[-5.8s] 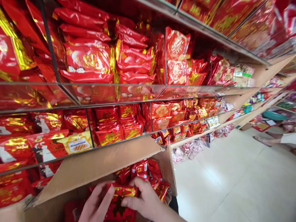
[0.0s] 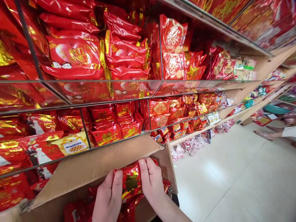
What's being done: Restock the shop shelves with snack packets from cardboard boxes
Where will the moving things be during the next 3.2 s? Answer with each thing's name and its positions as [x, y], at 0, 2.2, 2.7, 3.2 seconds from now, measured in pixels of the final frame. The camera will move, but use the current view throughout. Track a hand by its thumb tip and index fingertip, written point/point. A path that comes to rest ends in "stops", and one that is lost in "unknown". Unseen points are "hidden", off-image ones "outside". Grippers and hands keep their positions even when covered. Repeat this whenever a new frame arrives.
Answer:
right hand: [141, 161]/[139, 170] [112, 119]/[116, 109] unknown

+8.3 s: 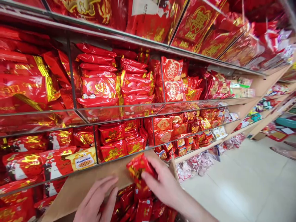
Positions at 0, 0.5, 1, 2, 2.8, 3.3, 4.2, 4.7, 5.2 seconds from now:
red and gold snack packet: hidden hidden hidden hidden [163, 207] [146, 196] [147, 217] [141, 196] [142, 204]
left hand: [116, 182]/[120, 169] [122, 130]/[119, 122] [127, 130]/[126, 123] [133, 129]/[132, 124] [151, 218]/[159, 195] [137, 187]/[137, 189] unknown
right hand: [142, 173]/[137, 160] [133, 120]/[130, 114] [136, 124]/[136, 119] [162, 213]/[155, 199] [166, 204]/[164, 202] [159, 180]/[156, 191] [157, 218]/[154, 213] [154, 205]/[160, 176] [149, 201]/[143, 192]

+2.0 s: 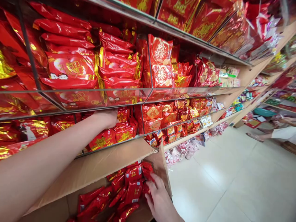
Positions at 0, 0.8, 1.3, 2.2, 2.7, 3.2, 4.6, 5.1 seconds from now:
red and gold snack packet: hidden [150, 189] [133, 182] [131, 200] [127, 182] [127, 188] hidden hidden
left hand: [121, 119]/[120, 115] [136, 199]/[144, 179] [124, 174]/[124, 176] unknown
right hand: [150, 194]/[144, 183] [153, 186]/[151, 184] [146, 166]/[143, 176] [141, 199]/[138, 195] [140, 188]/[147, 163] [135, 186]/[129, 178] [122, 197]/[117, 190] [136, 194]/[132, 186]

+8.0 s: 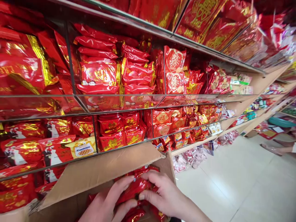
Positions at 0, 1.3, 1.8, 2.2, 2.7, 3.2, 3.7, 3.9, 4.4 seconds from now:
red and gold snack packet: hidden hidden hidden hidden [143, 194] [134, 205] [146, 181] [151, 132] hidden
left hand: [128, 188]/[131, 171] [131, 132]/[134, 127] unknown
right hand: [141, 190]/[138, 180] [138, 141]/[134, 130] [145, 197]/[139, 195] [153, 202]/[150, 195] [153, 188]/[151, 190] [150, 189]/[145, 195] [154, 189]/[154, 173] [153, 139]/[154, 131] [144, 117]/[144, 119]

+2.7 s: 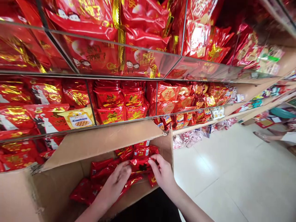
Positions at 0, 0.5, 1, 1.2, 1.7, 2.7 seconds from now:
red and gold snack packet: [141, 165] [132, 173] [146, 154] [153, 107] hidden hidden
left hand: [129, 169]/[130, 164] [123, 164]/[123, 174] [128, 150]/[132, 142] [132, 108]/[133, 94] [131, 101]/[129, 88] [131, 100]/[131, 89]
right hand: [150, 161]/[148, 162] [148, 161]/[143, 166] [153, 161]/[154, 147] [155, 115]/[157, 106] [145, 91]/[146, 94] [146, 93]/[144, 96]

